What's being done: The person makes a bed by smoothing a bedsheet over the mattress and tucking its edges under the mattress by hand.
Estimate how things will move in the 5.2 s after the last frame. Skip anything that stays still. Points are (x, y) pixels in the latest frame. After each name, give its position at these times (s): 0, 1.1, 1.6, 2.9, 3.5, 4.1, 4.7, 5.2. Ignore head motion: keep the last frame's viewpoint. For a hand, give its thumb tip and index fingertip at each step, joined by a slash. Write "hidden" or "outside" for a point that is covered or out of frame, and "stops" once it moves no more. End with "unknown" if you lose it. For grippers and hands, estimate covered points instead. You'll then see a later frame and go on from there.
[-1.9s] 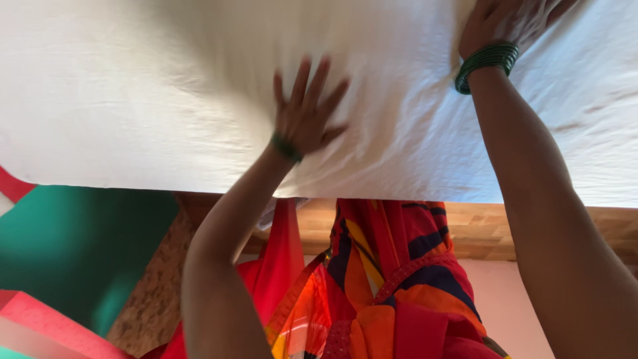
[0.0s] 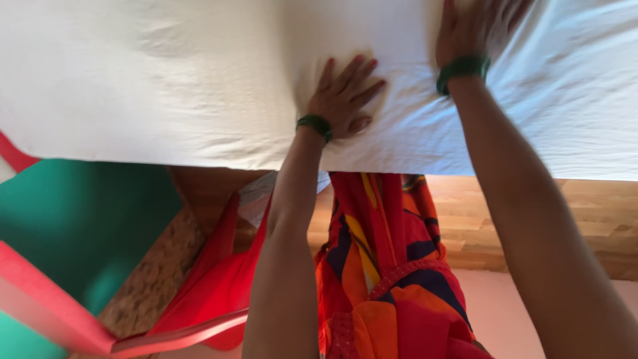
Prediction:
white bedsheet: (319, 80) (348, 71) (355, 63) (391, 62) (416, 63) (415, 56) (399, 52) (380, 57)
left hand: (370, 120)/(384, 82) (369, 119)/(382, 82) (370, 155)/(379, 122) (464, 124)/(474, 90) (461, 126)/(472, 90) (458, 127)/(468, 90) (454, 129)/(461, 94) (459, 127)/(469, 93)
right hand: (457, 9)/outside (468, 115)/(531, 100) (470, 117)/(531, 101) (472, 127)/(517, 106) (513, 95)/(578, 79) (489, 71)/(559, 41) (536, 53)/(610, 18) unknown

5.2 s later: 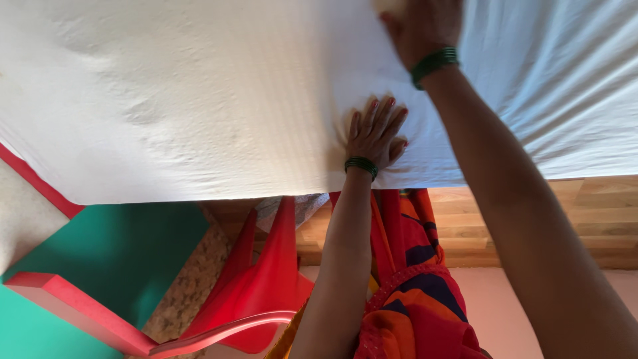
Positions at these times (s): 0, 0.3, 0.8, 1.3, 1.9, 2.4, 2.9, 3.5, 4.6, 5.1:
white bedsheet: (314, 92) (317, 92) (332, 83) (353, 41) outside outside outside (410, 37) (414, 63) (414, 78)
left hand: (403, 142)/(403, 111) (403, 144)/(404, 112) (403, 145)/(403, 113) (406, 156)/(402, 125) (480, 140)/(471, 100) (473, 136)/(464, 97) (470, 133)/(462, 93) (466, 131)/(461, 91) (475, 135)/(462, 94) (478, 134)/(464, 92)

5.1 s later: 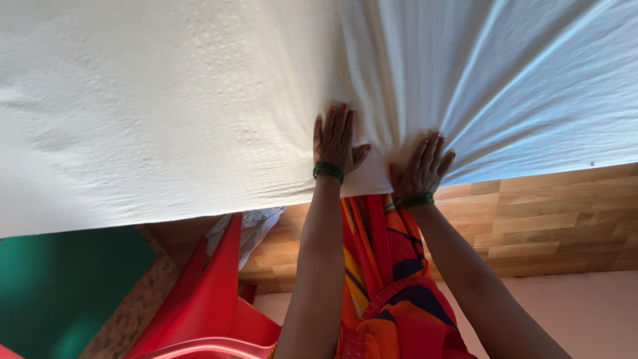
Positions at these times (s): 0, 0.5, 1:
white bedsheet: (304, 100) (301, 120) (303, 117)
left hand: (367, 147)/(349, 111) (373, 152)/(358, 117) (379, 167)/(366, 137)

